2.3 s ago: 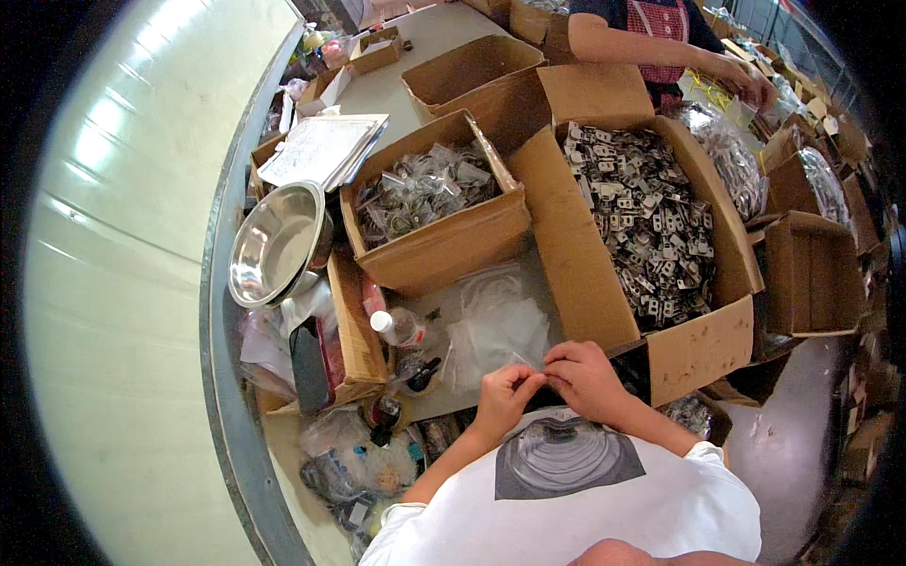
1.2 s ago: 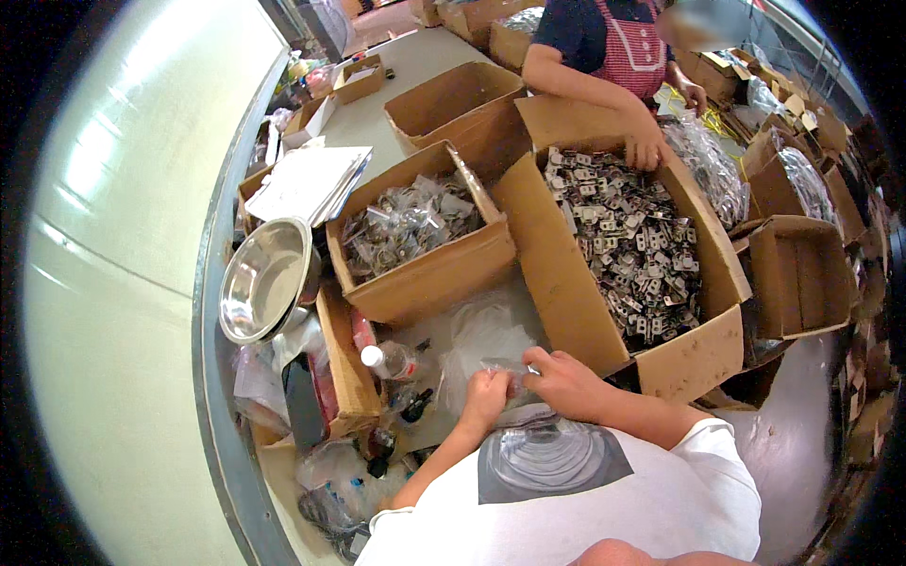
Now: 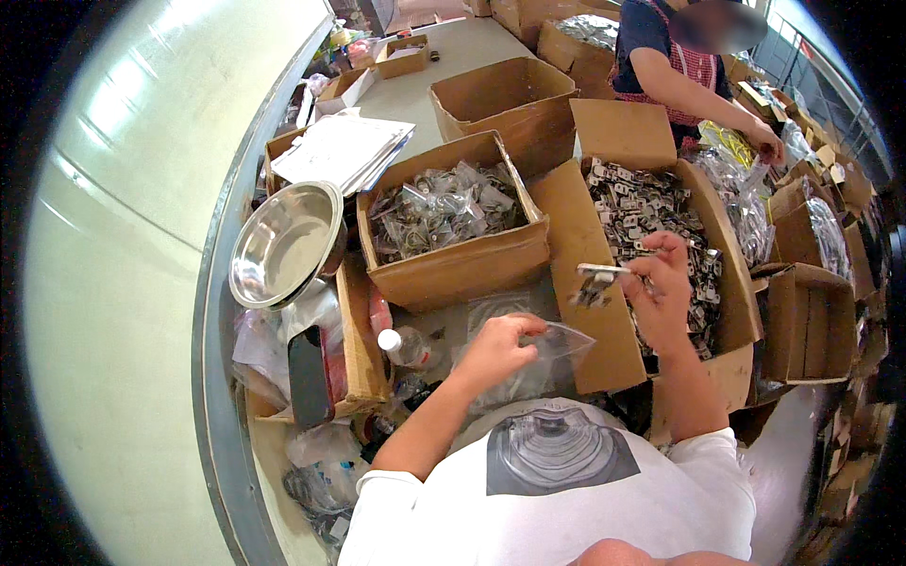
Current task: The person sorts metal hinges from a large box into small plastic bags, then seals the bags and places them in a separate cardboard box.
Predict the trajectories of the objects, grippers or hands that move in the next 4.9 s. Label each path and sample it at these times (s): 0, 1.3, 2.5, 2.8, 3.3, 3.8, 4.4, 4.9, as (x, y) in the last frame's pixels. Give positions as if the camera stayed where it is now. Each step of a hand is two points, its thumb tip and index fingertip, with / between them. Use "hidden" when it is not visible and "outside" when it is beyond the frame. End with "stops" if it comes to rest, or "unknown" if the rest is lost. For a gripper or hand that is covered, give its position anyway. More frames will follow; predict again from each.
clear plastic zip bag: (555, 354) (472, 365) (474, 336) (507, 347) (494, 340) (502, 337) (495, 331) (485, 340)
small bunch of metal hinges: (597, 280) hidden (482, 433) (536, 379) (535, 371) (528, 367) (496, 344) (496, 344)
left hand: (530, 348)/(541, 327) (448, 366)/(454, 324) (450, 333)/(452, 300) (487, 351)/(486, 325) (504, 382)/(512, 351) (519, 392)/(523, 362) (498, 384)/(500, 375) (480, 389)/(481, 369)
right hand: (622, 276)/(632, 269) (523, 398)/(518, 389) (479, 427)/(477, 419) (552, 366)/(551, 369) (549, 369)/(549, 374) (511, 381)/(521, 372) (657, 316)/(668, 307) (679, 317)/(691, 314)

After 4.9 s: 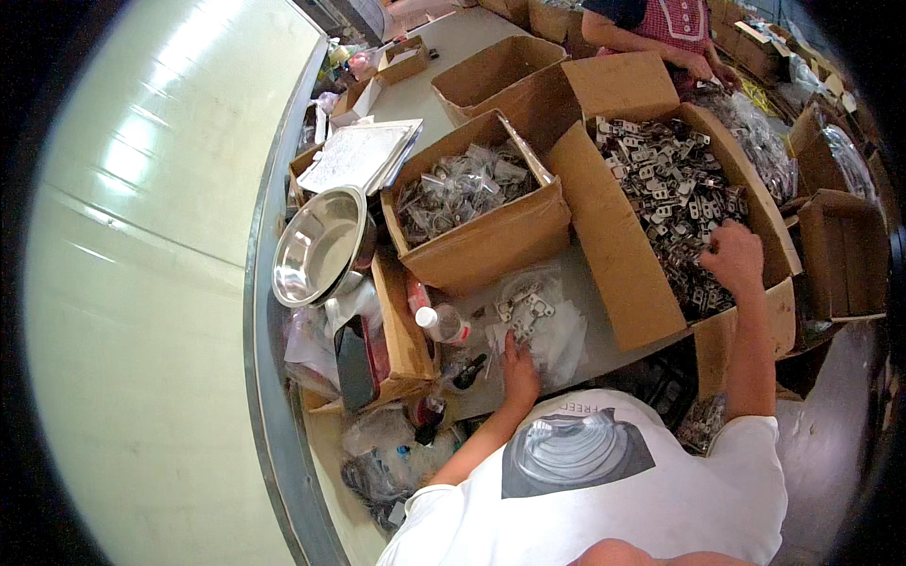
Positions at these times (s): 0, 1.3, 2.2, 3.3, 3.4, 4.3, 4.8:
clear plastic zip bag: (525, 314) (530, 321) (545, 324) (531, 343) (528, 339) (568, 374) (609, 392)
small bunch of metal hinges: (706, 250) (569, 346) (561, 340) hidden hidden hidden hidden
left hand: (526, 363)/(525, 343) (550, 372)/(561, 344) (549, 384)/(548, 334) (525, 326)/(523, 326) (519, 316)/(517, 315) (553, 356)/(547, 358) (568, 372)/(564, 370)
right hand: (708, 258)/(719, 253) (573, 359)/(571, 348) (576, 350)/(578, 327) (543, 337)/(542, 326) (537, 324)/(537, 314) (598, 372)/(601, 363) (654, 419)/(667, 417)

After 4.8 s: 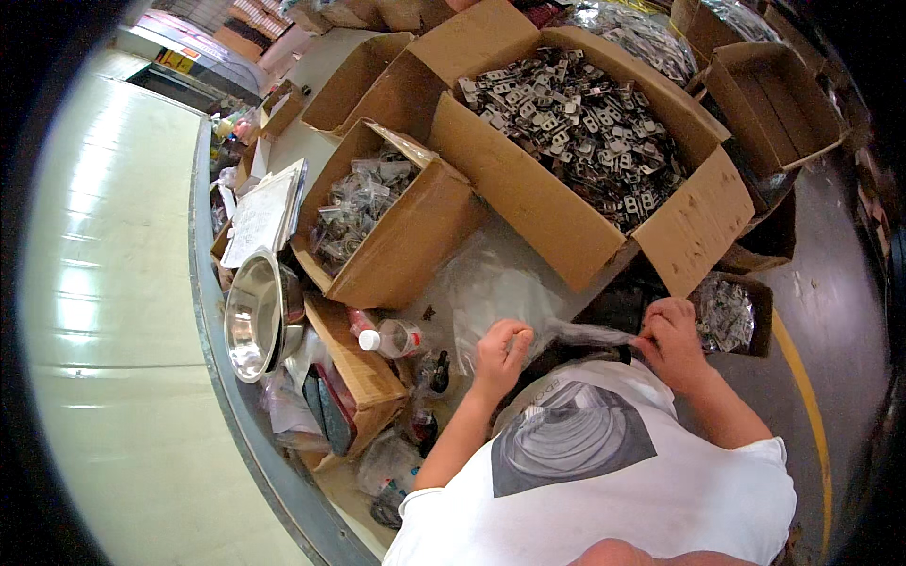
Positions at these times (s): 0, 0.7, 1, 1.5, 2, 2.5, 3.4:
clear plastic zip bag: (583, 337) (724, 313) stops
clear plastic zip bag: hidden hidden (479, 318) (478, 315) (476, 324) (510, 334) (528, 331)
left hand: (528, 336)/(524, 335) (492, 340)/(486, 334) (487, 308)/(483, 309) (495, 318)/(487, 318) (486, 331)/(479, 328) (525, 331)/(529, 334) (513, 321)/(506, 320)
right hand: (637, 345)/(648, 338) (613, 350)/(621, 344) (553, 345)/(559, 336) (538, 345)/(543, 335) (543, 342)/(545, 334) (541, 340)/(529, 324) (555, 346)/(552, 338)

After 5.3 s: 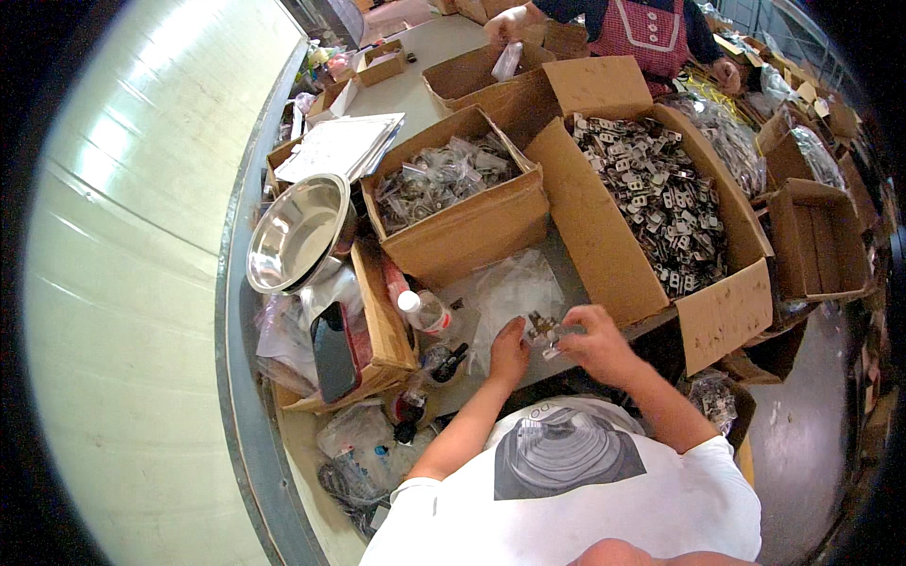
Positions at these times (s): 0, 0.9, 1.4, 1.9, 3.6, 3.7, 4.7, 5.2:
clear plastic zip bag: (524, 320) (535, 304) (529, 304) (537, 301) (538, 320) (539, 317) (523, 312) (528, 313)
small bunch of metal hinges: (545, 334) (533, 308) stops
small bunch of metal hinges: hidden hidden hidden (715, 215) (553, 331) (554, 328) (536, 319) (536, 319)
small bunch of metal hinges: hidden hidden hidden hidden hidden hidden (654, 251) (566, 358)
left hand: (523, 344)/(522, 320) (535, 355)/(542, 342) (533, 359)/(543, 345) (536, 361)/(547, 343) (548, 374)/(568, 353) (547, 373)/(561, 352) (538, 368)/(546, 342) (544, 365)/(556, 335)
right hand: (574, 348)/(569, 340) (670, 224)/(683, 219) (667, 234)/(685, 219) (721, 210)/(725, 214) (576, 350)/(581, 334) (574, 348)/(578, 333) (674, 267)/(676, 272) (568, 348)/(565, 360)

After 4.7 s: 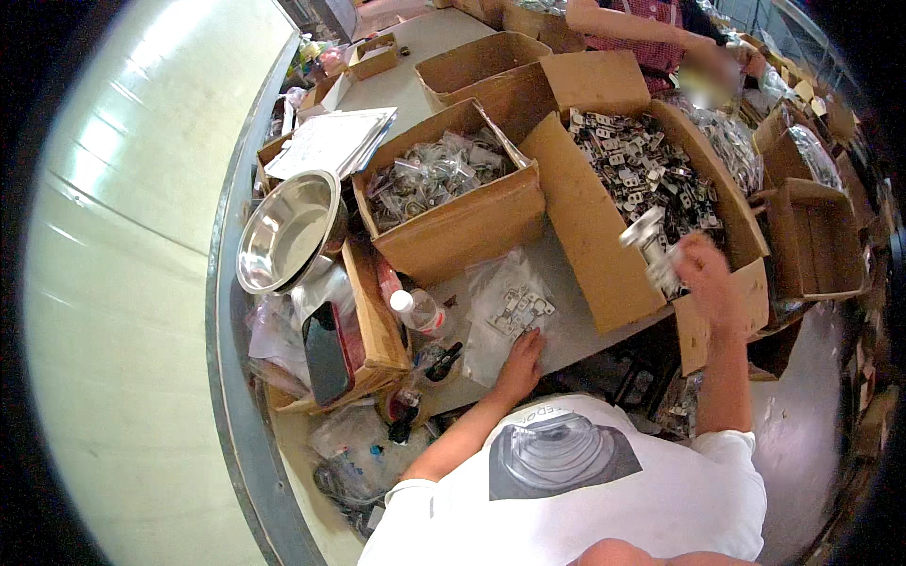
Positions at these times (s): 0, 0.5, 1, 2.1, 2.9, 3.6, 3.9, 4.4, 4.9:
clear plastic zip bag: (520, 308) (524, 310) (524, 311) (533, 318) (563, 368) (611, 386) (665, 397) (710, 400) (710, 400)
clear plastic zip bag: hidden hidden hidden hidden hidden hidden hidden (510, 365) (543, 331)
small bunch of metal hinges: (654, 250) (562, 355) (557, 348) (535, 319) hidden hidden hidden hidden hidden
left hand: (534, 365)/(542, 339) (540, 362)/(552, 332) (538, 363)/(550, 335) (536, 346)/(536, 342) (559, 363)/(554, 357) (578, 379)/(575, 376) (576, 379)/(574, 365) (508, 392)/(511, 372) (552, 357)/(562, 355)
right hand: (674, 267)/(676, 272) (565, 345)/(561, 357) (566, 358)/(567, 341) (547, 352)/(546, 339) (571, 367)/(572, 355) (640, 402)/(646, 392) (699, 411)/(704, 404) (638, 405)/(645, 400) (564, 360)/(564, 349)

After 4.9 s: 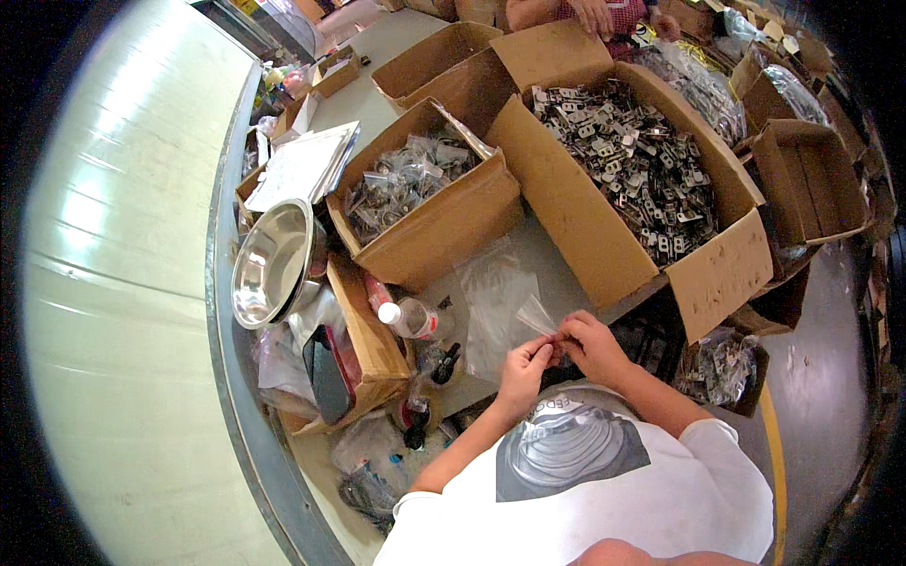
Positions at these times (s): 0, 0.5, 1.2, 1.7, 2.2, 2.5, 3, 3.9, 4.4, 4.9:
clear plastic zip bag: (537, 320) (531, 341) (547, 363) (560, 368) (529, 323) (508, 278) (505, 301) (520, 298) (516, 296) (514, 303)
small bunch of metal hinges: hidden hidden hidden hidden (701, 177) (611, 212) (535, 322) (513, 305) stops
small bunch of metal hinges: hidden hidden hidden hidden hidden hidden hidden (658, 181) (542, 351) (556, 343)
left hand: (550, 344)/(560, 341) (550, 346)/(554, 349) (542, 348)/(529, 345) (525, 360)/(531, 354) (502, 340)/(516, 320) (492, 320)/(491, 292) (525, 345)/(525, 314) (528, 346)/(534, 327) (529, 343)/(529, 318) (536, 349)/(536, 320)
right hand: (562, 346)/(561, 335) (562, 356)/(555, 340) (560, 373)/(559, 362) (641, 244)/(650, 239) (708, 183)/(714, 185) (653, 224)/(661, 227) (551, 333)/(548, 338) (673, 193)/(668, 190) (560, 339)/(552, 330) (561, 327)/(563, 322)

